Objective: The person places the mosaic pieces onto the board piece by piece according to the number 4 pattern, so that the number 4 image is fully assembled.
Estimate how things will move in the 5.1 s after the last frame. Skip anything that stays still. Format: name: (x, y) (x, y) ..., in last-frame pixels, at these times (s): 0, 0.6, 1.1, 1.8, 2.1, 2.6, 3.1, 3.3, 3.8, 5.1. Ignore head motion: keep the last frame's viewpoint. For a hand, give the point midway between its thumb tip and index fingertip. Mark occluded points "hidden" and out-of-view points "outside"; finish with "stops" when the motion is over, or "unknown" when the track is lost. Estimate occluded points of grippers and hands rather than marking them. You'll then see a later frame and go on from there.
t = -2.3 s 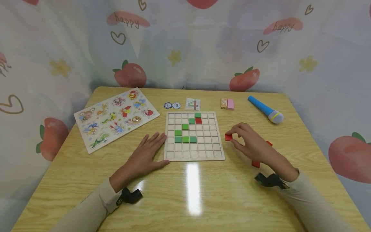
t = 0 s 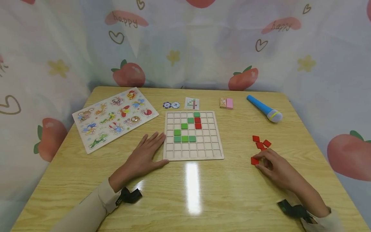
red square mosaic tile: (254, 161) (236, 144) (204, 132) (199, 132) stops
red square mosaic tile: (256, 139) (256, 139) (256, 139) (256, 139) (256, 139) (256, 139) (255, 138) (254, 137) (254, 136) (199, 138)
right hand: (256, 164) (240, 147) (207, 134) (202, 136) (223, 131) (261, 137) (260, 139) (258, 137) (257, 137) (201, 141)

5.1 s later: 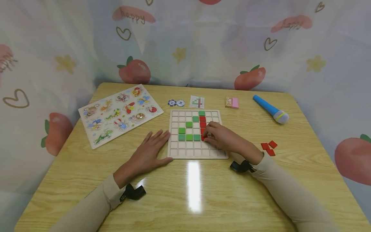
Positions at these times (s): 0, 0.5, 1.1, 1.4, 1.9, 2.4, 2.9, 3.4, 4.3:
red square mosaic tile: (272, 144) (272, 144) (272, 144) (272, 144) (273, 143) (272, 140) (218, 141) (205, 144) (205, 145)
right hand: (206, 140) (217, 139) (282, 142) (279, 146) (277, 147) (275, 143) (223, 144) (209, 149) (276, 148)

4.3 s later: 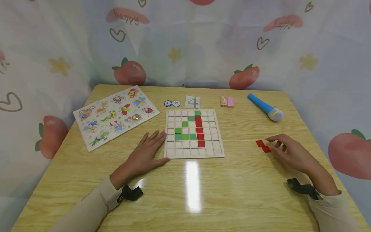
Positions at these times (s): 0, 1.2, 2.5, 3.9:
red square mosaic tile: (266, 149) (255, 146) (202, 151) (202, 151)
red square mosaic tile: (260, 144) (260, 144) (260, 144) (242, 137)
right hand: (270, 145) (259, 150) (207, 154) (248, 140)

